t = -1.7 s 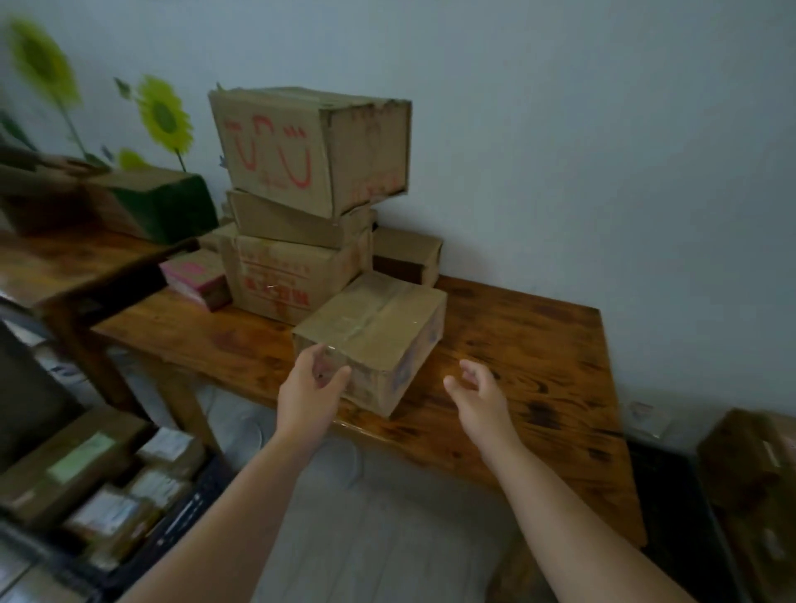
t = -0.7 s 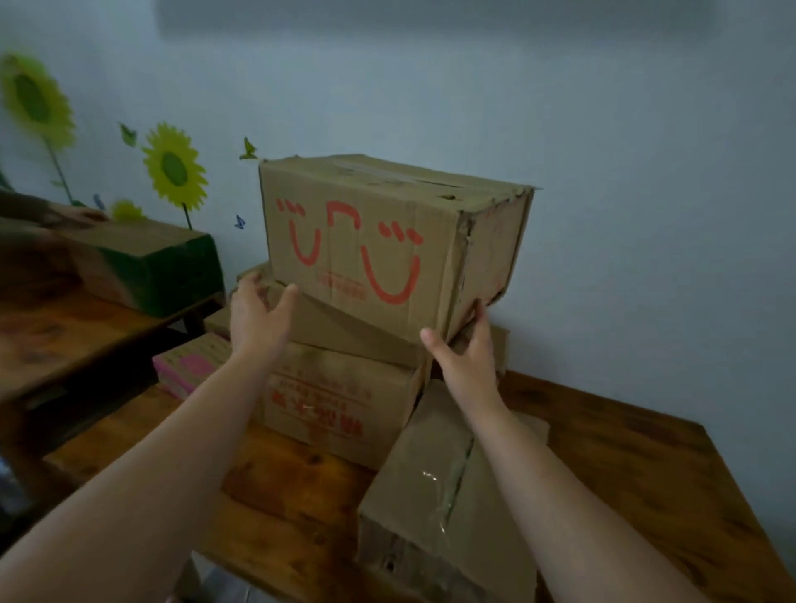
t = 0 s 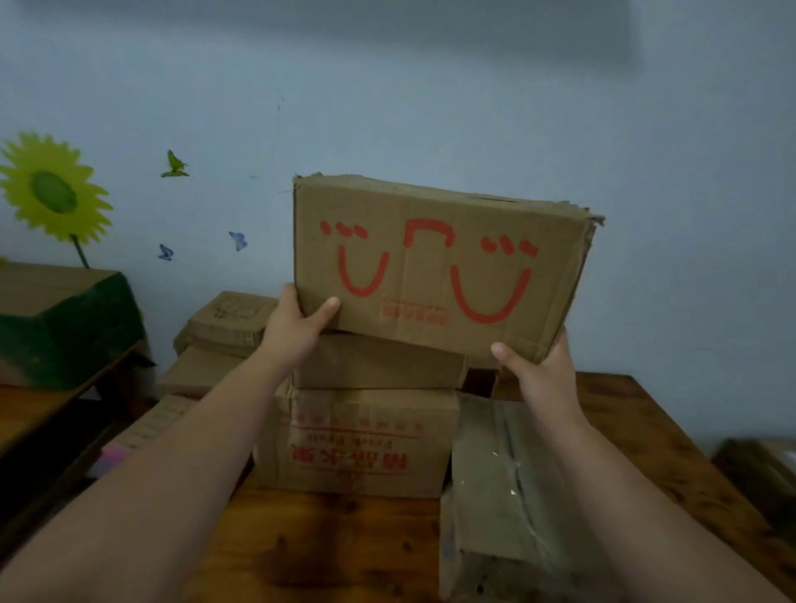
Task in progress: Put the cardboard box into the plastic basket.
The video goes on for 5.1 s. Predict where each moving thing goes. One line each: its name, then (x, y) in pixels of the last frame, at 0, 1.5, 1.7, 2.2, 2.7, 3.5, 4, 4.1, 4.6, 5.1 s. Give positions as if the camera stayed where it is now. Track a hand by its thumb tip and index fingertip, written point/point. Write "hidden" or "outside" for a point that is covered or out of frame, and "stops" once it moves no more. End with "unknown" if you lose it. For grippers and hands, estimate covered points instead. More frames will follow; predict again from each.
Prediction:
cardboard box with red smiley face: (438, 267) (771, 421) outside outside outside outside (771, 466) (750, 475) (708, 496) (700, 498)
left hand: (335, 293)/(310, 289) (604, 341)/(617, 327) (641, 358)/(624, 326) outside/(757, 374) (794, 347)/(772, 336) (793, 401)/(774, 395) (707, 450)/(698, 453) (689, 458)/(681, 462) (657, 472)/(650, 477) (652, 483)/(648, 485)
right hand: (489, 340)/(537, 306) outside outside outside outside outside outside (779, 462)/(780, 457) (741, 489)/(749, 487) (730, 484)/(739, 476)

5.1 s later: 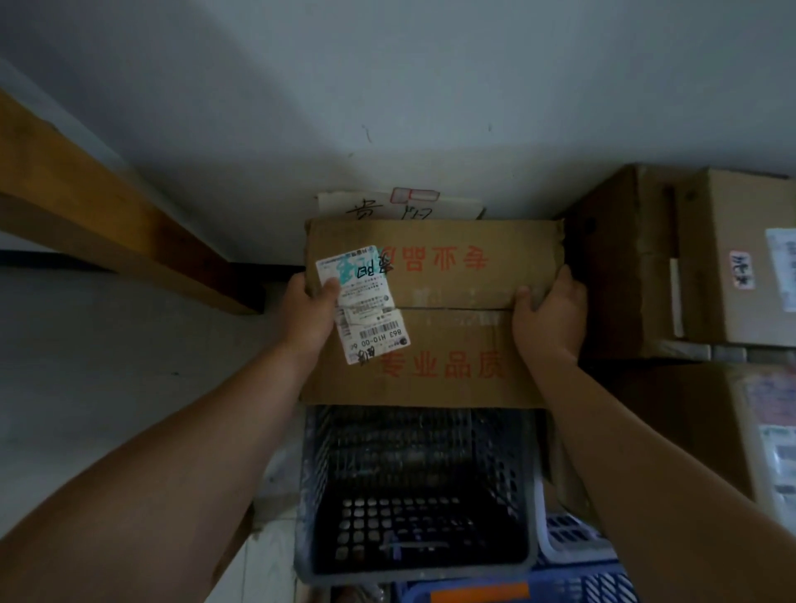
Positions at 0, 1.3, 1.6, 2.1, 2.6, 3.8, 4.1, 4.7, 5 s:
cardboard box with red smiley face: (430, 312) (414, 330) (414, 337) (421, 344) (421, 344) hidden hidden hidden hidden
left hand: (333, 275)/(329, 277) (383, 373)/(370, 334) (380, 379)/(364, 336) (421, 475)/(378, 335) unknown
right hand: (528, 284)/(572, 261) (435, 366)/(446, 334) (447, 371)/(455, 348) (539, 428)/(575, 339) unknown

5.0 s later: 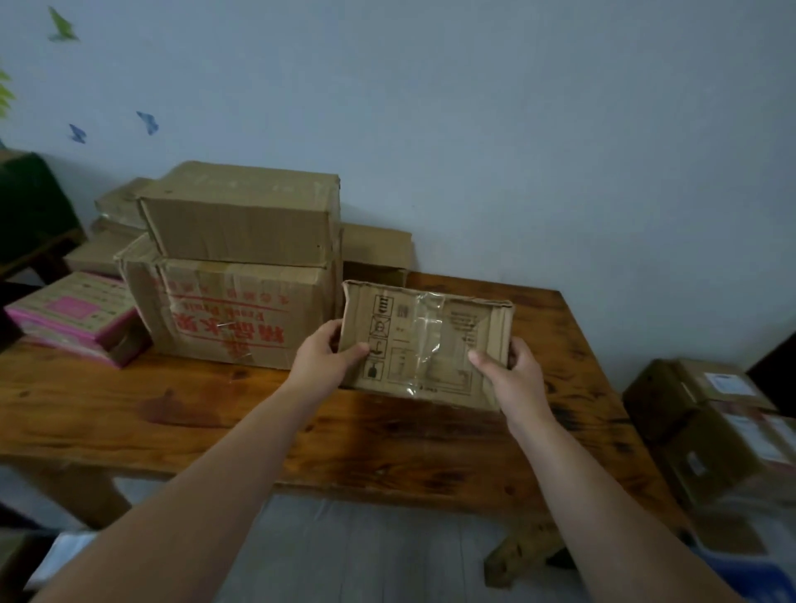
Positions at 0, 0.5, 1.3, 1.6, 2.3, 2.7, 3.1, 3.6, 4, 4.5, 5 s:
taped cardboard box with handwriting: (425, 344) (437, 321) (458, 362) (475, 328) (453, 328) (522, 343) (686, 371) (731, 405) (670, 440) (623, 493) (627, 501)
left hand: (364, 342)/(358, 319) (388, 319)/(382, 292) (405, 325)/(410, 316) (397, 334)/(370, 333) (378, 329)/(377, 328) (453, 324)/(454, 316) (633, 349)/(636, 343) (683, 378)/(678, 376) (627, 414)/(627, 421) (585, 475)/(584, 482) (585, 487)/(585, 499)
right hand: (469, 349)/(486, 333) (495, 327)/(509, 300) (542, 347)/(540, 359) (548, 346)/(545, 354) (557, 336)/(566, 326) (638, 379)/(639, 375) outside outside (751, 459)/(749, 454) (681, 508)/(682, 505) (678, 514)/(679, 517)

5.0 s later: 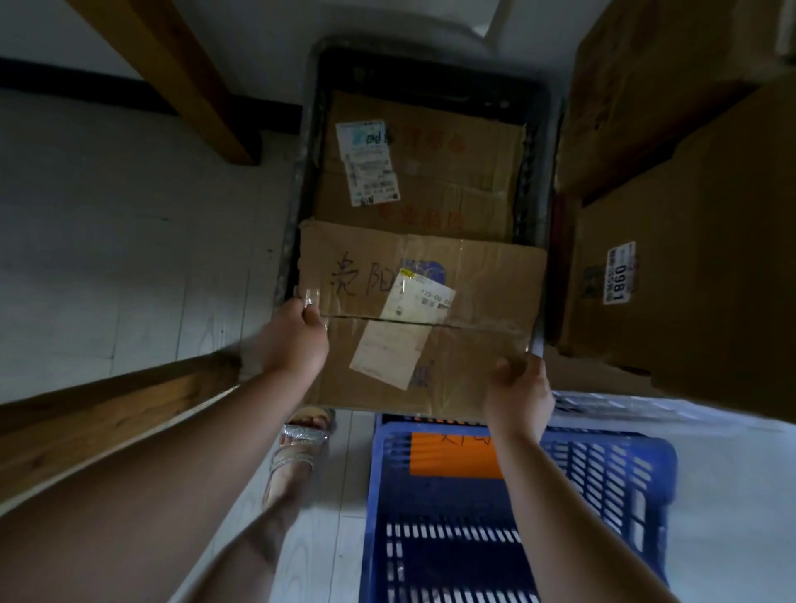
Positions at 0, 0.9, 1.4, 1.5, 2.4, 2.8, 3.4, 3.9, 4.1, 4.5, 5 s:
taped cardboard box with handwriting: (419, 321) (406, 317) (399, 339) stops
left hand: (304, 300)/(306, 318) (368, 323)/(346, 304) (379, 279)/(332, 227) (340, 218)/(274, 130) unknown
right hand: (508, 360)/(516, 359) (471, 352)/(469, 347) (536, 356)/(565, 308) (589, 340)/(626, 269) unknown

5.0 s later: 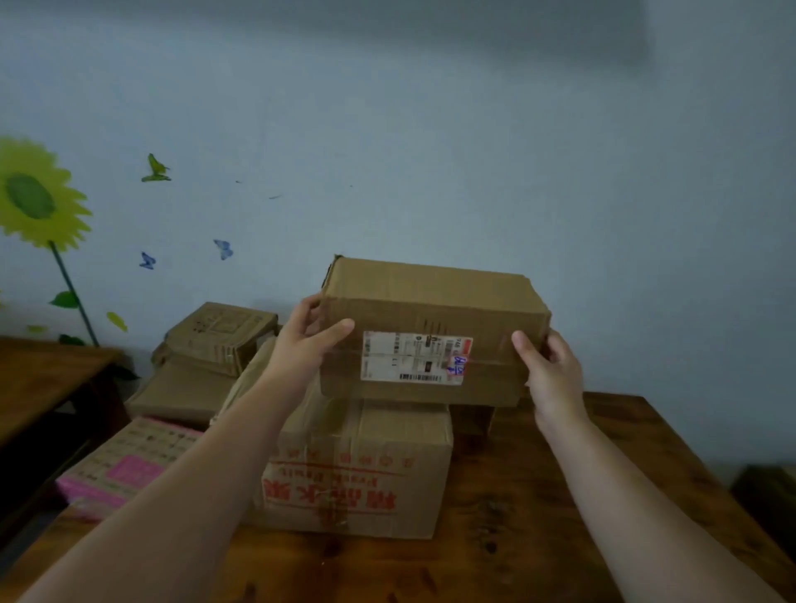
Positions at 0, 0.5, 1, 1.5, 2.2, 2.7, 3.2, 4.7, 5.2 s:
plain cardboard box with red and white label: (433, 333) (460, 333) (576, 365) outside outside outside outside outside outside
left hand: (348, 320)/(335, 298) (366, 283)/(367, 295) (484, 321)/(474, 310) outside/(770, 441) outside outside/(777, 552) outside outside outside
right hand: (517, 328)/(522, 322) (559, 313)/(564, 317) (674, 379)/(694, 372) outside outside outside outside outside outside

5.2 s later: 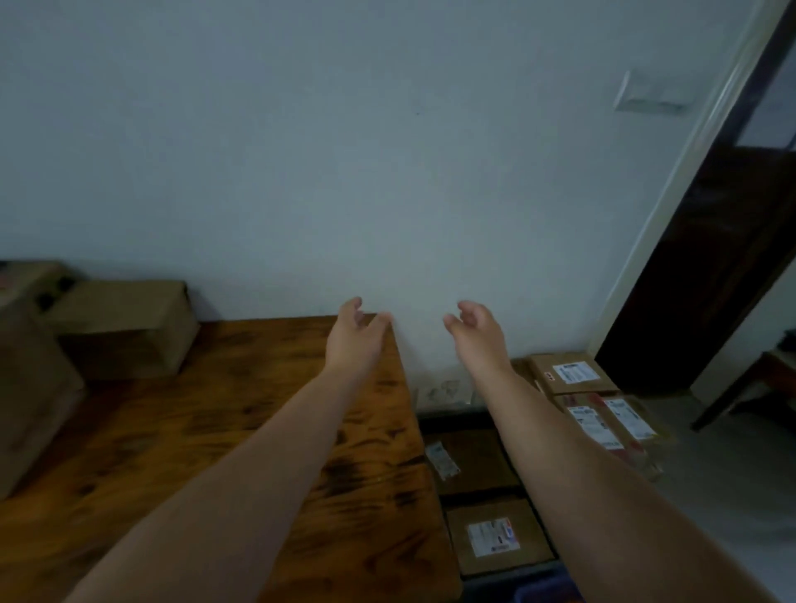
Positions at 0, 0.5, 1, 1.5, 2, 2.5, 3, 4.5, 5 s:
Fresh Fruit cardboard box with red print: (31, 392) (31, 392) (31, 392) outside outside outside outside outside (26, 438)
left hand: (382, 307)/(355, 294) (124, 368)/(98, 344) outside outside outside outside outside outside outside
right hand: (446, 314)/(457, 302) (261, 367)/(280, 342) outside outside/(12, 395) outside outside outside outside outside

